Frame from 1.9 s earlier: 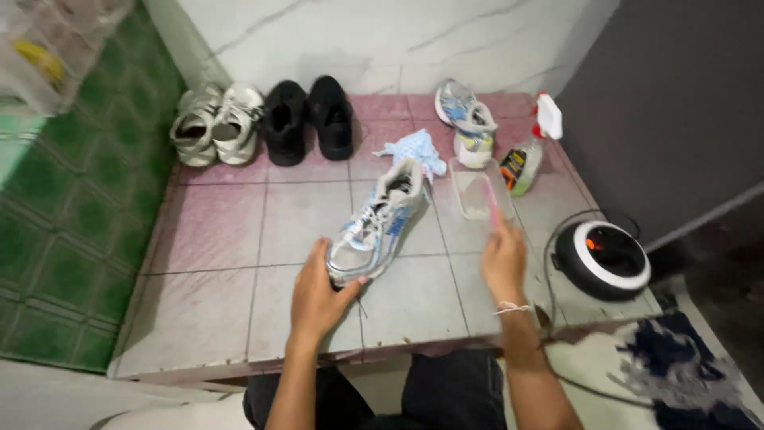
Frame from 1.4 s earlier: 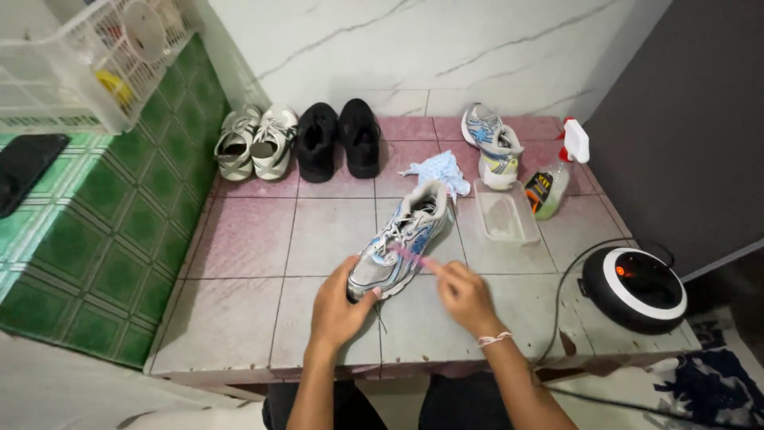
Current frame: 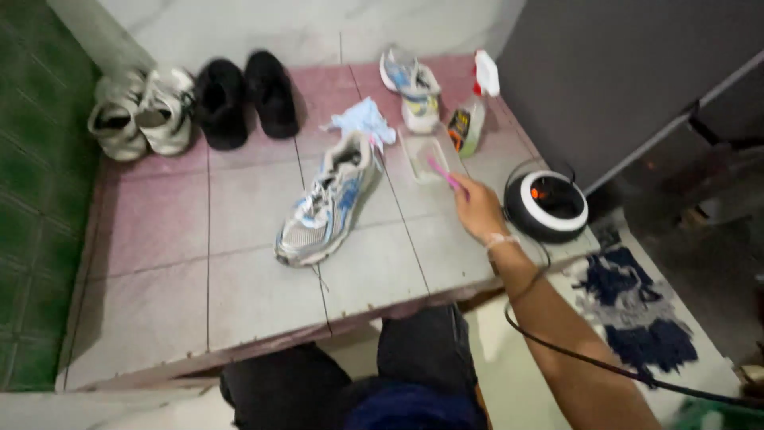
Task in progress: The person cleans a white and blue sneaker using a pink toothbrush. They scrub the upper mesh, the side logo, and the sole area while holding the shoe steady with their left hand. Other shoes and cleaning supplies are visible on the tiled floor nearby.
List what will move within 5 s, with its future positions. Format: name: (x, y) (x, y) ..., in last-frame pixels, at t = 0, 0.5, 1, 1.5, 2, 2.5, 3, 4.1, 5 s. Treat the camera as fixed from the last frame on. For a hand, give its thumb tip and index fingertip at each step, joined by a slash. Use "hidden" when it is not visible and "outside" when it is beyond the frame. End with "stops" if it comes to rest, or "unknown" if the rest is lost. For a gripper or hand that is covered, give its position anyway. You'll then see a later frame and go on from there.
pink toothbrush: (448, 176) (445, 168) (448, 166) (383, 193) (371, 204) (367, 210) (341, 229) (336, 237) (346, 247)
right hand: (458, 187)/(450, 175) (456, 183)/(446, 166) (459, 183)/(450, 169) (399, 210)/(386, 190) (387, 220)/(372, 206) (382, 223)/(369, 209) (363, 244)/(345, 228) (351, 250)/(345, 252) (361, 258)/(346, 247)

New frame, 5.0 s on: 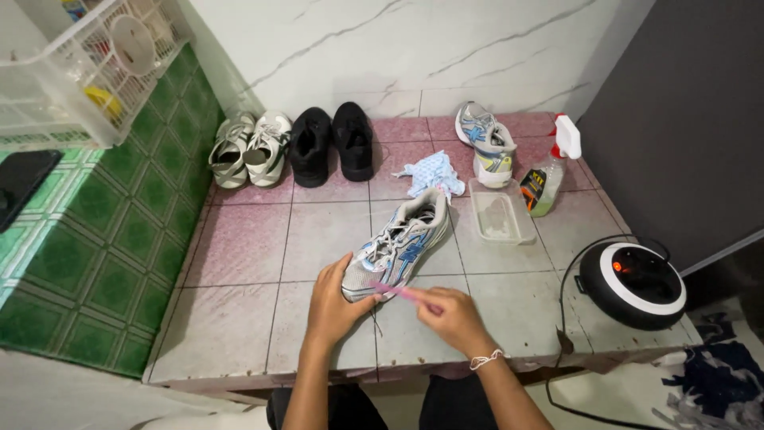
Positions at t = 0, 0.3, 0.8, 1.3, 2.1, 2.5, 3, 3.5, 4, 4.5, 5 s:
pink toothbrush: (406, 295) (403, 293) (411, 284) (415, 276) (405, 289) (406, 286) (399, 296) (407, 291) (409, 285) (396, 282) (381, 278)
left hand: (380, 303)/(350, 255) (382, 302)/(349, 255) (381, 302)/(350, 255) (379, 302)/(356, 260) (376, 293)/(361, 260) (366, 287)/(359, 259) (351, 282)/(357, 256) (356, 283)/(354, 255) (376, 297)/(357, 261) stops
right hand: (419, 308)/(405, 296) (421, 307)/(405, 293) (427, 298)/(413, 282) (430, 293)/(418, 274) (424, 304)/(409, 287) (425, 303)/(411, 286) (419, 309)/(403, 295) (423, 305)/(409, 288) (428, 301)/(413, 283) (416, 299)/(400, 283) (402, 302)/(389, 278)

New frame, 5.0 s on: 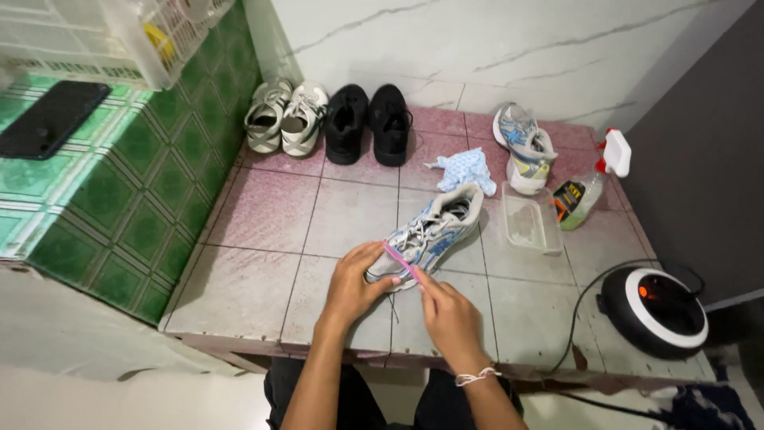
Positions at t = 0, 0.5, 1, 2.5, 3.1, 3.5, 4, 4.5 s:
white and blue sneaker: (429, 235) (427, 237) (427, 236) (426, 236) (426, 242) (425, 246) (428, 251) (429, 250)
pink toothbrush: (406, 265) (545, 244) (533, 232) (436, 279) (448, 273) (452, 269) stops
left hand: (401, 280)/(387, 242) (398, 280)/(386, 242) (407, 293)/(378, 234) (406, 291)/(379, 238) (392, 277)/(379, 243) (363, 254)/(375, 245) (354, 255)/(375, 247) (356, 257)/(375, 249)
right hand: (424, 292)/(415, 266) (547, 275)/(552, 253) (536, 262)/(537, 239) (454, 296)/(438, 288) (460, 292)/(450, 270) (462, 289)/(452, 284) (469, 289)/(461, 272) (466, 289)/(457, 274)

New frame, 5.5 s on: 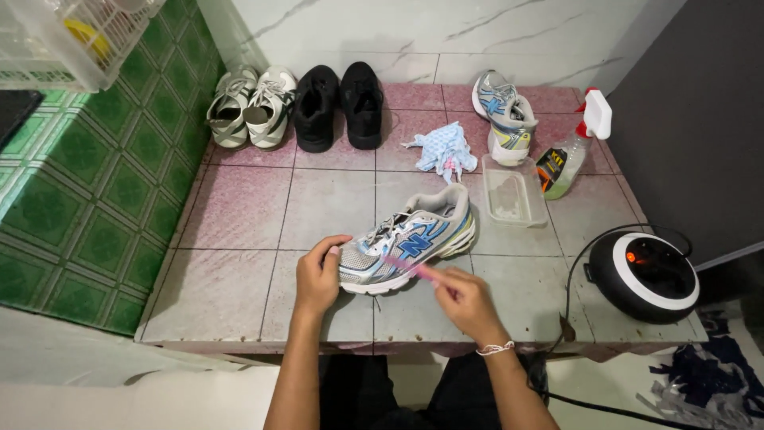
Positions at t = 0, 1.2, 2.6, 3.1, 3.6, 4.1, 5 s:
pink toothbrush: (418, 271) (470, 242) (462, 244) (464, 244) (461, 247) (460, 247) (447, 255)
right hand: (435, 287)/(421, 273) (473, 261)/(471, 237) (467, 264)/(463, 243) (468, 265)/(467, 241) (466, 266)/(463, 244) (467, 266)/(464, 243) (453, 274)/(447, 257)

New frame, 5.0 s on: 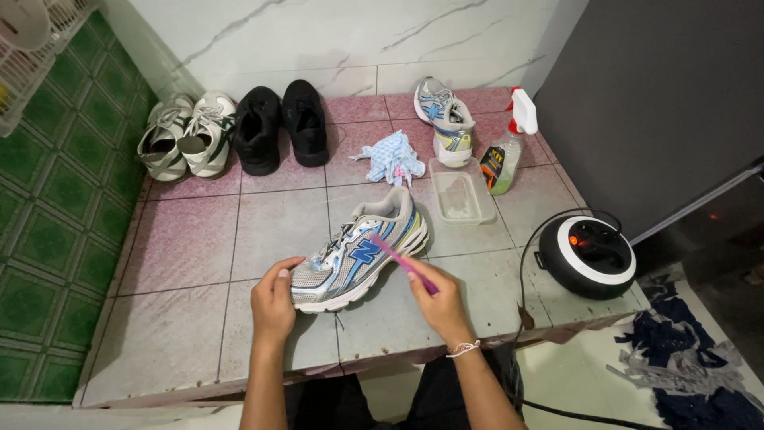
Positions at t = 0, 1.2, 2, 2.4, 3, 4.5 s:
white and blue sneaker: (359, 252) (363, 256) (357, 247) (354, 246) (347, 232) (347, 233)
pink toothbrush: (402, 263) (379, 286) (403, 256) (402, 255) (473, 212) (406, 241)
left hand: (283, 276)/(304, 261) (288, 279)/(306, 264) (277, 272)/(301, 258) (328, 289)/(261, 262) (303, 263)/(266, 228) (305, 265)/(274, 238)
right hand: (410, 280)/(402, 264) (395, 299)/(381, 285) (414, 273)/(405, 254) (410, 269)/(404, 247) (482, 244)/(477, 217) (424, 261)/(413, 243)

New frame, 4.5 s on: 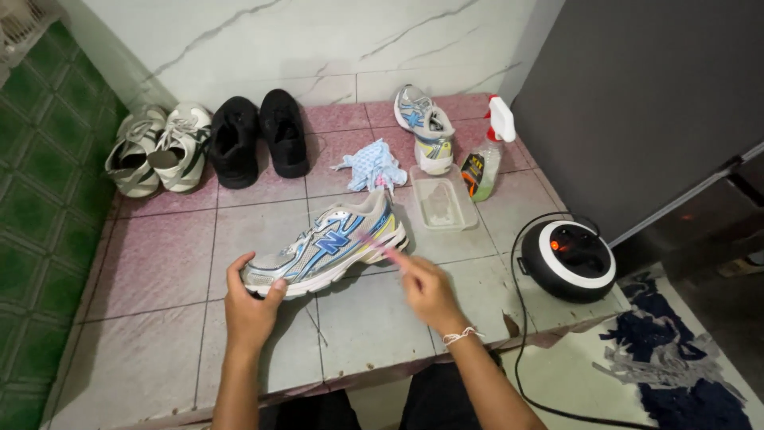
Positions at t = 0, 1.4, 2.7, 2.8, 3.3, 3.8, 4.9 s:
pink toothbrush: (388, 252) (381, 256) (361, 272) (378, 260) (366, 260) (355, 273) (456, 215)
right hand: (407, 272)/(394, 254) (396, 274)/(383, 253) (389, 290)/(371, 275) (400, 280)/(384, 261) (391, 281)/(375, 265) (384, 292)/(364, 277) (464, 241)/(462, 221)

